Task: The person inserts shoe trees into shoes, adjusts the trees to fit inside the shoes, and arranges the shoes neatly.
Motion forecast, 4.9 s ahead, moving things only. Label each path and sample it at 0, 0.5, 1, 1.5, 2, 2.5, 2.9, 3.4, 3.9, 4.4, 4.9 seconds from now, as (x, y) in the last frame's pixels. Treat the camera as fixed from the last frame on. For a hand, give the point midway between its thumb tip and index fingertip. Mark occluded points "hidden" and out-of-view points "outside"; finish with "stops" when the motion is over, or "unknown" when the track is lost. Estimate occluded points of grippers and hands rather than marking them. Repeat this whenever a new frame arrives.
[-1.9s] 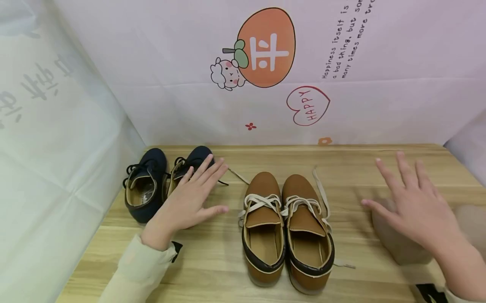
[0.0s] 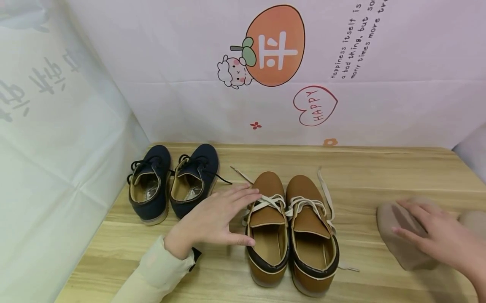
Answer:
beige foam shoe tree: (403, 238) (401, 236) (396, 236) (390, 232) (387, 227) (384, 221) (376, 213) (369, 208) (359, 207) (354, 209) (344, 214)
right hand: (399, 215) (394, 221) (394, 228) (390, 226) (387, 222) (382, 218) (372, 212) (365, 206) (356, 205) (350, 209) (341, 215)

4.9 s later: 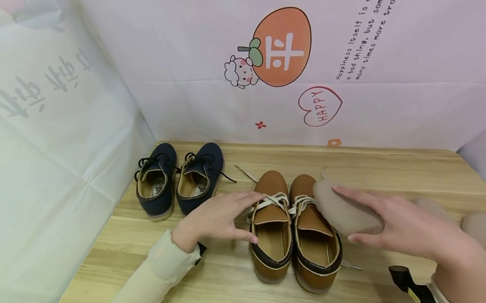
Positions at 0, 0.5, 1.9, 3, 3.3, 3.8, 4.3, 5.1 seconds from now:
beige foam shoe tree: (348, 212) (337, 220) (310, 250) (295, 254) (291, 253) (285, 250) (285, 253) (285, 256)
right hand: (345, 213) (333, 220) (309, 251) (294, 256) (292, 255) (281, 251) (286, 251) (285, 240)

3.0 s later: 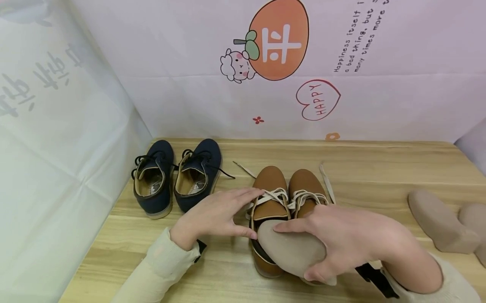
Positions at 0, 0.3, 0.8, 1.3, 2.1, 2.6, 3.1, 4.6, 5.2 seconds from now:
beige foam shoe tree: (295, 250) (291, 249) (284, 246) (285, 250) (284, 253) (284, 252) (280, 249) (273, 241) (272, 237)
right hand: (294, 252) (291, 251) (281, 247) (285, 248) (284, 236) (284, 233) (281, 229) (273, 224) (271, 223)

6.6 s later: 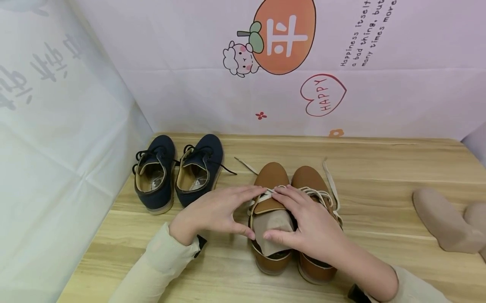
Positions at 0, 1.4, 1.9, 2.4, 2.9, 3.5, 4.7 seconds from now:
right hand: (272, 214) (271, 215) (272, 214) (272, 213) (272, 213) (278, 204) (274, 202)

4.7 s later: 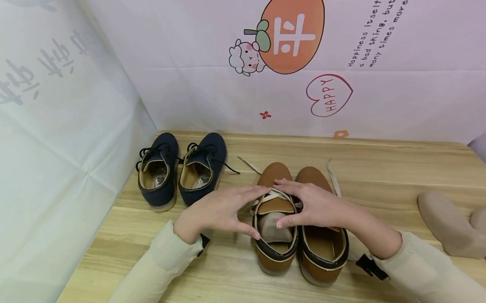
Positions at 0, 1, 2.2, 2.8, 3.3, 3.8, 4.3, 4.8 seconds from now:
beige foam shoe tree: (276, 226) (274, 225) (272, 220) (271, 220) (267, 217) stops
right hand: (278, 203) (277, 203) (275, 202) (276, 201) (273, 199) (268, 196) (270, 199) (286, 197)

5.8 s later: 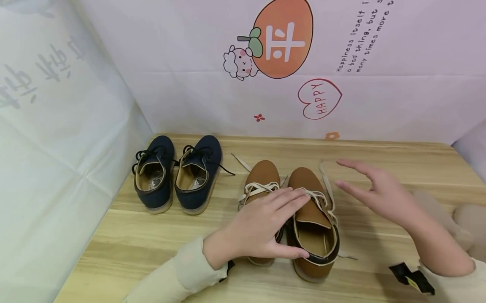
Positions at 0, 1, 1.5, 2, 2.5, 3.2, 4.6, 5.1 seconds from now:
beige foam shoe tree: (439, 215) (439, 215) (439, 215) (429, 217) (425, 215) (421, 208) (392, 194) (379, 192)
right hand: (341, 172) (426, 172) (437, 187) (429, 200) (424, 205) (430, 206) (398, 195) (383, 194)

